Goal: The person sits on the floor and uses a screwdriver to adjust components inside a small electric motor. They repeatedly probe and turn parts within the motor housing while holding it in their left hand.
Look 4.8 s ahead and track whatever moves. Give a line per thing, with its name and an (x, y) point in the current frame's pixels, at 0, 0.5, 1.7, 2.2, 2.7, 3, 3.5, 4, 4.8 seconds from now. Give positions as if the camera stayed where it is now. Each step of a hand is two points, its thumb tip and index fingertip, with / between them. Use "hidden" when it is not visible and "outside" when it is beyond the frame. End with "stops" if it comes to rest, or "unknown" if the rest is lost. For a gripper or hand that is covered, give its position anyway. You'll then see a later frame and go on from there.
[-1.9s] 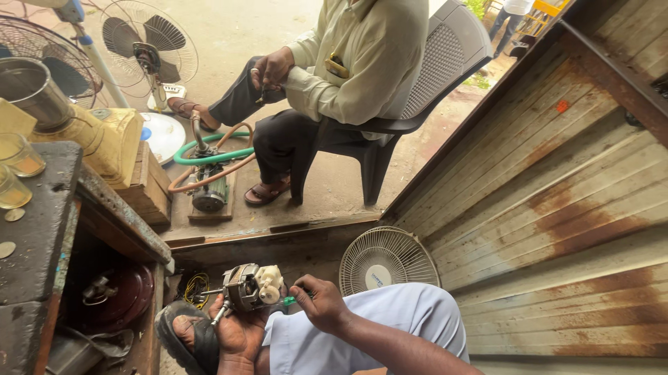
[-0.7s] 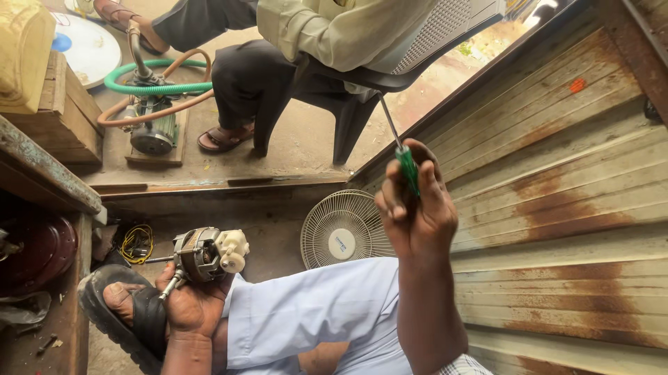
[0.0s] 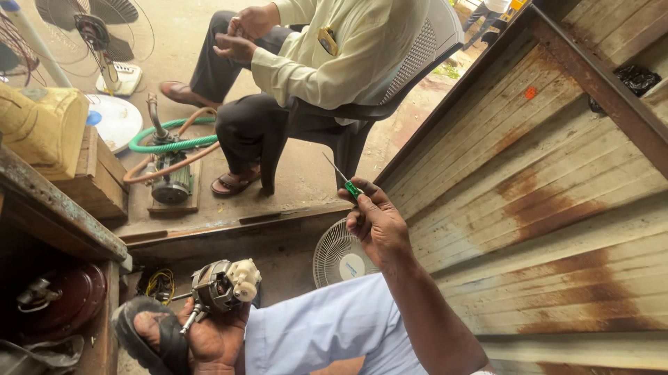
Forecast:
small electric fan motor with white gearbox: (223, 285) (228, 287) (244, 284) (247, 280) (247, 281) (247, 281) (249, 281) (247, 281) (221, 306)
green-handled screwdriver: (349, 185) (335, 219) hidden hidden hidden hidden hidden hidden (349, 203)
left hand: (187, 297)/(215, 273) (194, 301)/(216, 274) (210, 281)/(235, 264) (212, 282)/(241, 265) (212, 283)/(241, 268) (213, 283)/(242, 268) (214, 284)/(243, 270) (213, 283)/(242, 269) (177, 314)/(211, 285)
right hand: (366, 194)/(356, 182) (353, 230)/(335, 220) (271, 270)/(265, 276) (274, 271)/(269, 277) (273, 274)/(269, 280) (274, 274)/(270, 279) (275, 275)/(271, 279) (271, 274)/(268, 280) (416, 221)/(350, 188)

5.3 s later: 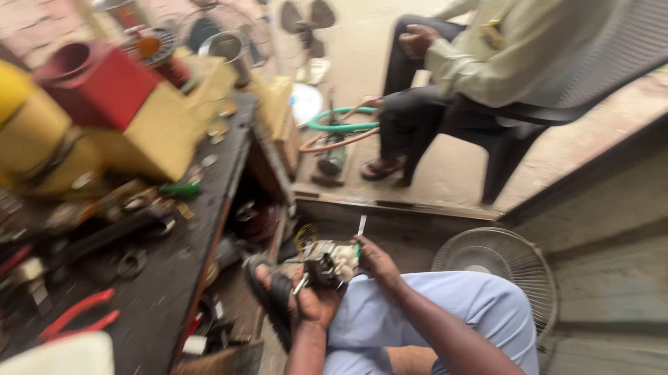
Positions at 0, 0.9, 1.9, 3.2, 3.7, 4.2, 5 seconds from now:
small electric fan motor with white gearbox: (328, 264) (332, 262) (352, 257) (371, 257) (372, 258) (372, 260) (369, 264)
green-handled screwdriver: (357, 245) (360, 236) (385, 241) (514, 200) (479, 211) (468, 215) (432, 186)
left hand: (299, 263)/(321, 247) (303, 257)/(326, 246) (324, 251)/(345, 241) (344, 252)/(368, 244) stops
right hand: (365, 241)/(352, 233) (359, 250)/(353, 240) (386, 243)/(380, 235) (644, 265)/(524, 189) (573, 257)/(485, 201) (546, 254)/(473, 205) (490, 186)/(439, 166)

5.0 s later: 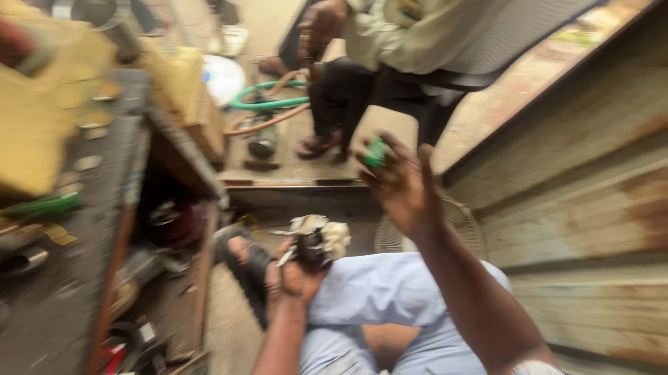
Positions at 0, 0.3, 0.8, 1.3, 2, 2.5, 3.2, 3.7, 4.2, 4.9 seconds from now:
green-handled screwdriver: (375, 153) (326, 95) (305, 77) (336, 203) (374, 218) (366, 226) (363, 227) (362, 229) (362, 232) (370, 219)
right hand: (432, 146)/(379, 131) (366, 85)/(332, 82) (330, 61)/(308, 62) (338, 224)/(329, 207) (377, 224)/(374, 212) (370, 233)/(367, 222) (368, 235)/(366, 223) (366, 237)/(364, 225) (363, 240)/(361, 227) (374, 220)/(369, 210)

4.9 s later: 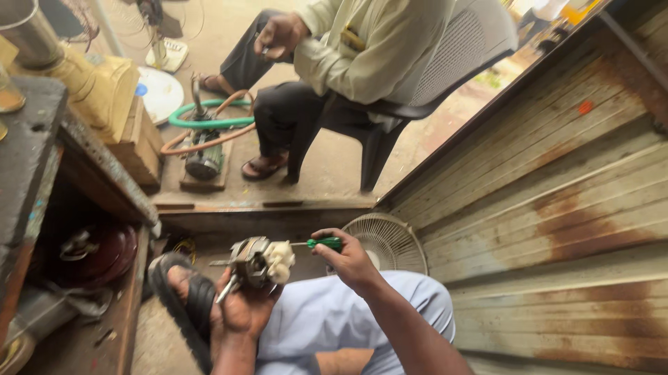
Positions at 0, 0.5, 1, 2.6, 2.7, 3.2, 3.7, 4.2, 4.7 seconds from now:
small electric fan motor with white gearbox: (259, 264) (266, 264) (259, 267) (271, 256) stops
green-handled screwdriver: (318, 244) (390, 128) hidden (317, 288) (317, 288) (307, 239) (371, 233) (323, 272) (330, 271)
left hand: (225, 270)/(253, 251) (229, 265)/(259, 250) (227, 263)/(257, 247) (240, 255)/(268, 246) stops
right hand: (322, 245)/(316, 235) (418, 139)/(405, 123) (637, 49)/(627, 27) (324, 293)/(314, 284) (324, 293)/(314, 285) (320, 233)/(316, 223) (411, 249)/(388, 229) (326, 283)/(318, 268) (338, 277)/(327, 267)

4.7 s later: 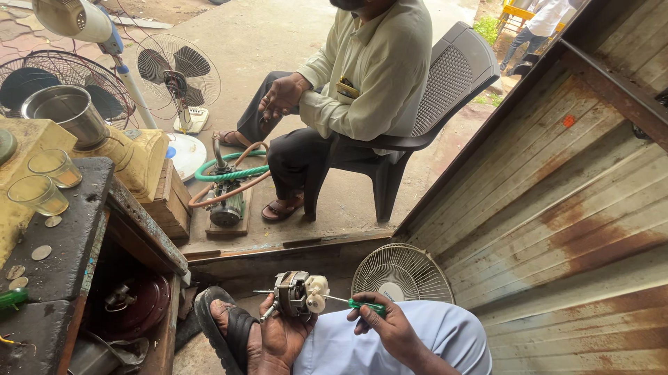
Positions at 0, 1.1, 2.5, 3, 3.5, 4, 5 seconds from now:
green-handled screwdriver: (357, 304) (370, 269) (419, 95) (384, 151) (374, 253) (368, 258) (362, 260)
right hand: (365, 309)/(354, 300) (380, 271)/(373, 264) (438, 88)/(407, 79) (407, 170)/(389, 151) (383, 248)/(372, 246) (374, 253)/(365, 249) (368, 257)/(360, 254)

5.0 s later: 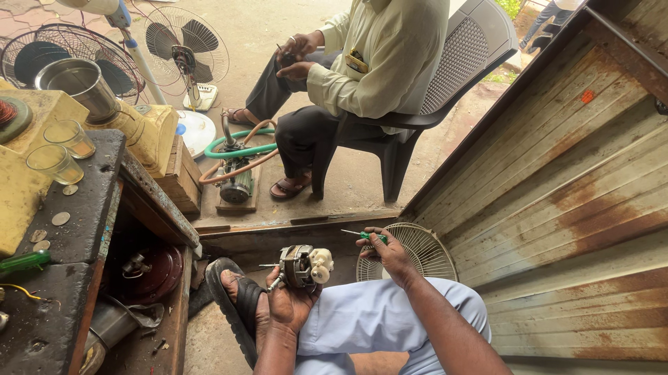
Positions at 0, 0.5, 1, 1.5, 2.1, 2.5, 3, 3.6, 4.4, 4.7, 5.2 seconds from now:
small electric fan motor with white gearbox: (304, 268) (304, 268) (304, 269) (304, 268) (306, 269) (306, 269) (305, 269) (304, 275) (314, 291) (315, 286) (312, 283)
left hand: (274, 265)/(301, 254) (275, 264)/(302, 254) (274, 266)/(300, 255) (276, 268)/(301, 258) (276, 269)/(300, 258) (276, 269)/(302, 258) (275, 269)/(299, 257) (268, 274)/(297, 261) (258, 283)/(314, 270) (260, 290)/(312, 271) (283, 272)/(308, 263)
right hand: (373, 232)/(365, 230) (374, 232)/(368, 229) (369, 237)/(368, 228) (369, 240)/(366, 233) stops

